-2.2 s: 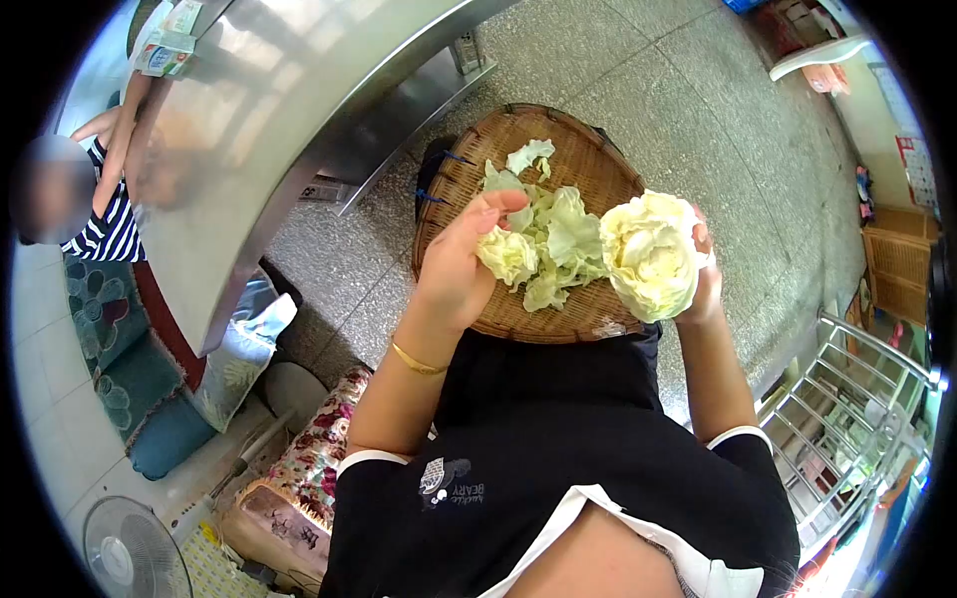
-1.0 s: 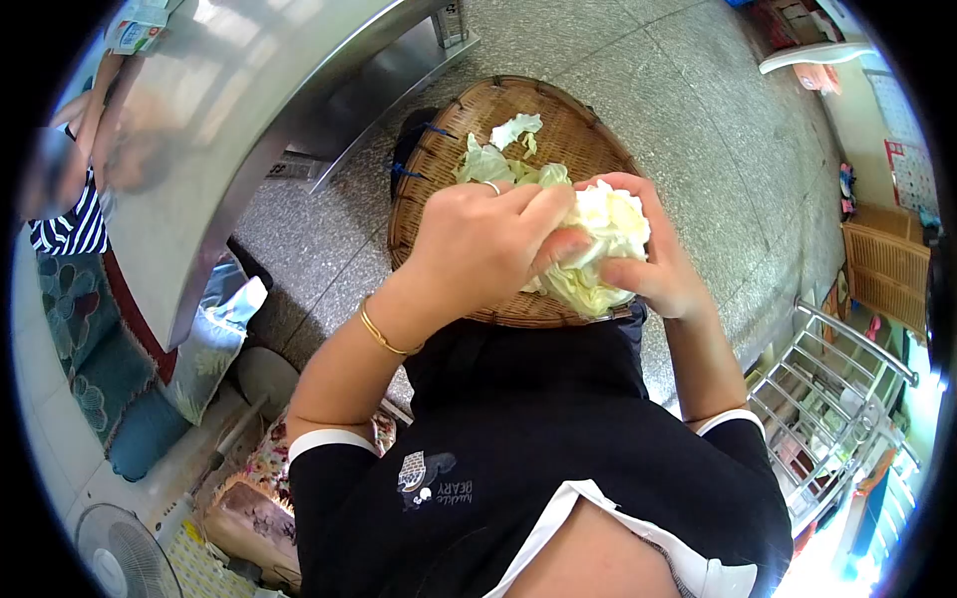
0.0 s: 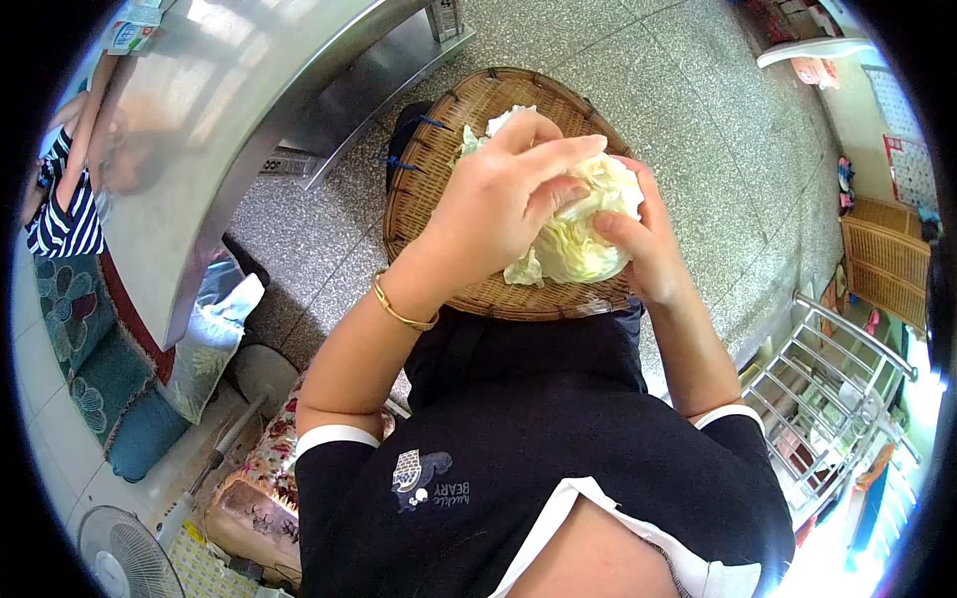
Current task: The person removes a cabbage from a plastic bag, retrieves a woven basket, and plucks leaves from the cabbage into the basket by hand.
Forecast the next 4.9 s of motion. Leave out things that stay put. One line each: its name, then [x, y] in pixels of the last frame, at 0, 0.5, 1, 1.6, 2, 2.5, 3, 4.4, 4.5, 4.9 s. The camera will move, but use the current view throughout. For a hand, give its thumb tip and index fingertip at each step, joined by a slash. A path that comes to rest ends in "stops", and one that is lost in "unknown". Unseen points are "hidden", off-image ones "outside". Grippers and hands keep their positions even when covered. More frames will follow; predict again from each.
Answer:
pale green cabbage head: [589, 221] [596, 216] [614, 206] [620, 226] [614, 219] [619, 209] [595, 375] [588, 197] [582, 185] [562, 170]
left hand: [574, 184]/[594, 161] [566, 177]/[569, 173] [504, 213]/[503, 201] [580, 240]/[572, 180] [573, 218]/[565, 179] [578, 219]/[567, 189] [562, 412]/[540, 367] [558, 203]/[550, 193] [555, 158]/[538, 166] [515, 85]/[516, 143]
right hand: [595, 214]/[600, 163] [598, 213]/[604, 158] [641, 213]/[636, 149] [612, 279]/[653, 180] [605, 265]/[640, 172] [626, 249]/[621, 156] [613, 406]/[584, 341] [548, 277]/[610, 137] [547, 252]/[609, 135] [535, 172]/[574, 131]

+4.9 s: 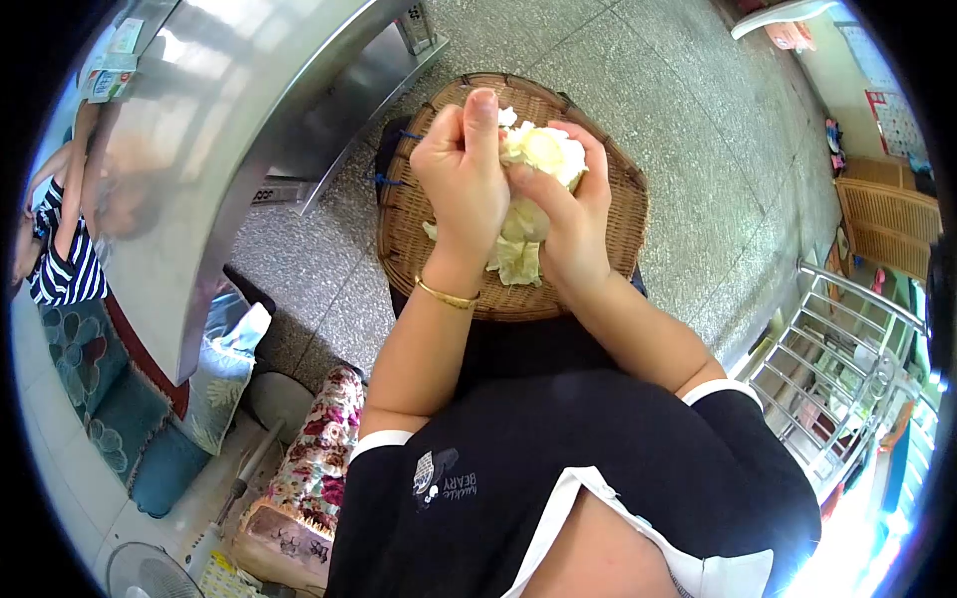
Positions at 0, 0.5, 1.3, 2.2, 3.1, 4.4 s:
pale green cabbage head: [540, 167] [542, 195] [496, 199] [497, 213] [471, 219] [464, 214]
left hand: [481, 90]/[491, 147] [401, 179]/[451, 145] [402, 183]/[495, 155] [539, 266]/[464, 183] [464, 258]/[449, 180] [503, 258]/[428, 178]
right hand: [513, 173]/[548, 128] [593, 182]/[564, 130] [526, 250]/[523, 218] [554, 200]/[546, 178] [538, 227]/[551, 192] [550, 176]/[537, 157]

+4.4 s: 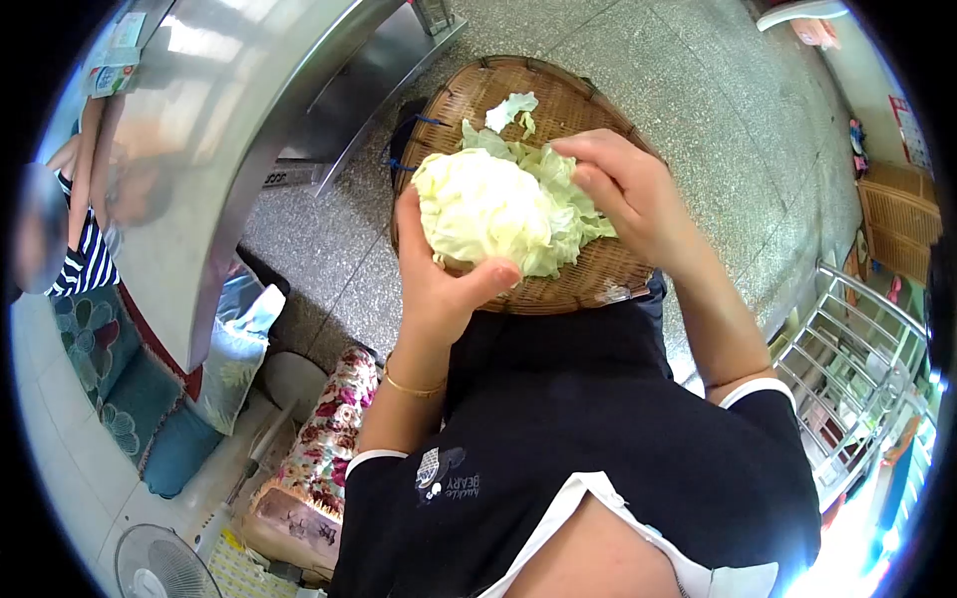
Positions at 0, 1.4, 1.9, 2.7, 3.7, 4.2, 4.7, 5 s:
pale green cabbage head: [480, 211] [478, 234] [490, 237] [504, 222] [538, 247] [521, 230] [513, 240] [533, 242]
left hand: [521, 262]/[442, 170] [428, 270]/[454, 181] [452, 270]/[484, 192] [438, 239]/[482, 165] [554, 330]/[505, 163] [553, 309]/[460, 168] [546, 295]/[467, 164] [551, 290]/[510, 167]
right hand: [573, 172]/[560, 151] [600, 170]/[581, 151] [561, 275]/[565, 249] [613, 179]/[607, 157] [558, 210]/[549, 190] [660, 131]/[640, 125] [593, 222]/[583, 198] [550, 220]/[544, 203]

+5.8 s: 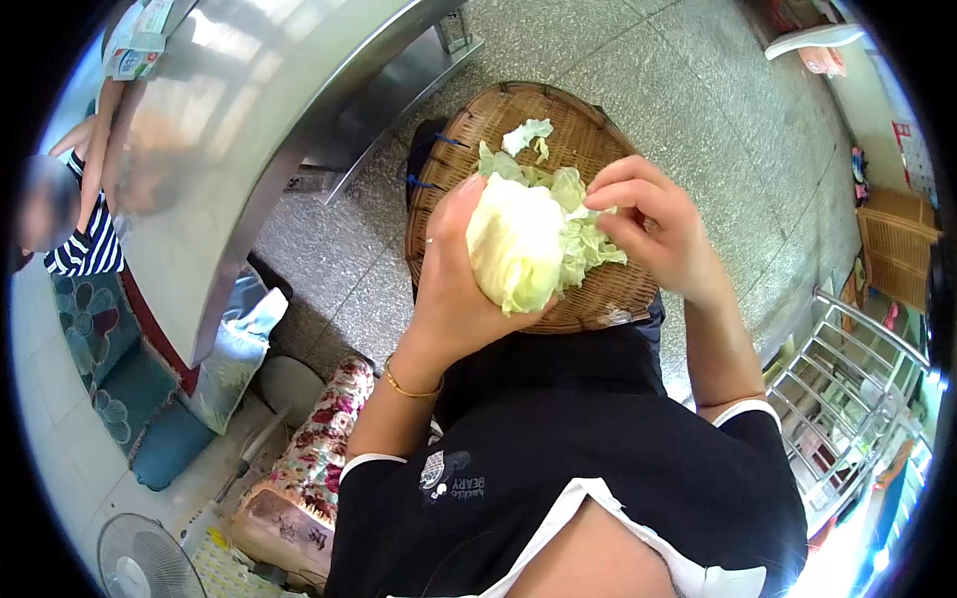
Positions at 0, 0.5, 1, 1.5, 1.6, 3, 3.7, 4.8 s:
pale green cabbage head: [514, 244] [533, 233] [540, 246] [497, 222] [491, 221] [541, 320] [526, 275] [486, 246]
cabbage leaf with long white rib: hidden hidden [626, 194] [586, 195] [576, 198] hidden hidden hidden
left hand: [547, 290]/[469, 179] [547, 271]/[511, 147] [548, 292]/[547, 172] [518, 261]/[506, 166] [517, 264]/[495, 166] [521, 382]/[567, 232] [531, 347]/[540, 219] [436, 258]/[470, 194]
right hand: [600, 229]/[582, 211] [546, 275]/[528, 230] [666, 136]/[644, 151] [608, 197]/[607, 168] [619, 198]/[618, 181] [588, 207]/[583, 194] [579, 284]/[561, 226] [589, 258]/[581, 218]

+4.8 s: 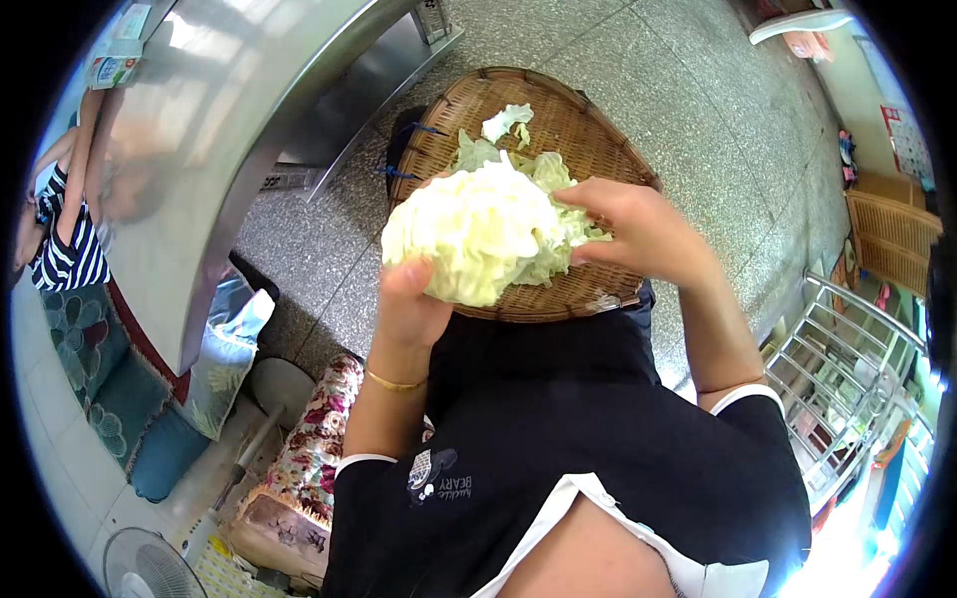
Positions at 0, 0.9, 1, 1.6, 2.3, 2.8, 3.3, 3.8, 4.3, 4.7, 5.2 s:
pale green cabbage head: [467, 233] [450, 233] [452, 230] [463, 205] [504, 236] [506, 253] [508, 260] [502, 276] [502, 277] [510, 273] [513, 257]
left hand: [414, 248]/[449, 181] [374, 251]/[426, 183] [372, 244]/[429, 180] [384, 196]/[454, 153] [534, 276]/[466, 183] [536, 284]/[493, 194] [526, 304]/[490, 198] [506, 327]/[480, 200] [510, 337]/[481, 210] [527, 328]/[508, 206] [518, 299]/[481, 204]
right hand: [575, 243]/[565, 202] [529, 130]/[538, 115] [529, 123]/[536, 108] [522, 241]/[514, 163] [547, 223]/[544, 190] [542, 251]/[533, 228] [644, 105]/[620, 105] [533, 250]/[513, 217] [600, 183]/[582, 167] [534, 262]/[519, 237] [593, 203]/[574, 206]

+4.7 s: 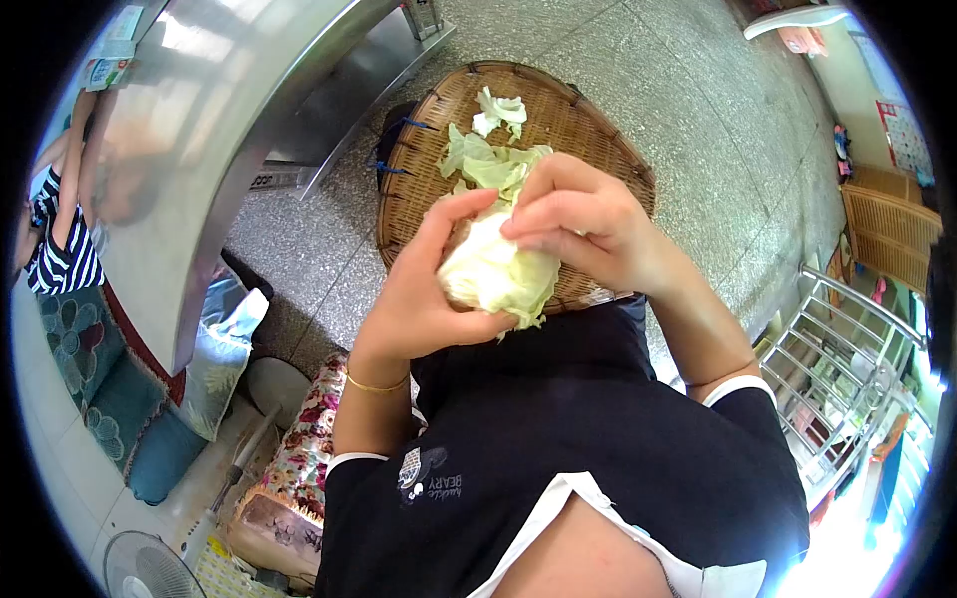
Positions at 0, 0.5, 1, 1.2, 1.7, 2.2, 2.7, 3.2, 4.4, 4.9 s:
pale green cabbage head: [499, 265] [502, 248] [498, 259] [501, 264] [502, 265] [467, 273] [458, 250] [443, 225] [450, 228] [451, 212]
torn cabbage leaf: hidden hidden hidden hidden hidden hidden [541, 231] [605, 211] hidden hidden
left hand: [517, 320]/[496, 197] [509, 292]/[468, 194] [513, 298]/[515, 255] [506, 306]/[527, 267] [504, 302]/[528, 317] [494, 319]/[416, 252] [490, 281]/[402, 235] [429, 251]/[393, 182] [421, 252]/[414, 174] [373, 224]/[438, 172]
right hand: [523, 253]/[507, 228] [583, 193]/[565, 197] [536, 253]/[514, 225] [533, 248]/[518, 235] [624, 121]/[600, 120] [570, 241]/[554, 227] [529, 248]/[514, 208] [605, 198]/[622, 201] [516, 221]/[485, 180] [519, 196]/[506, 171]

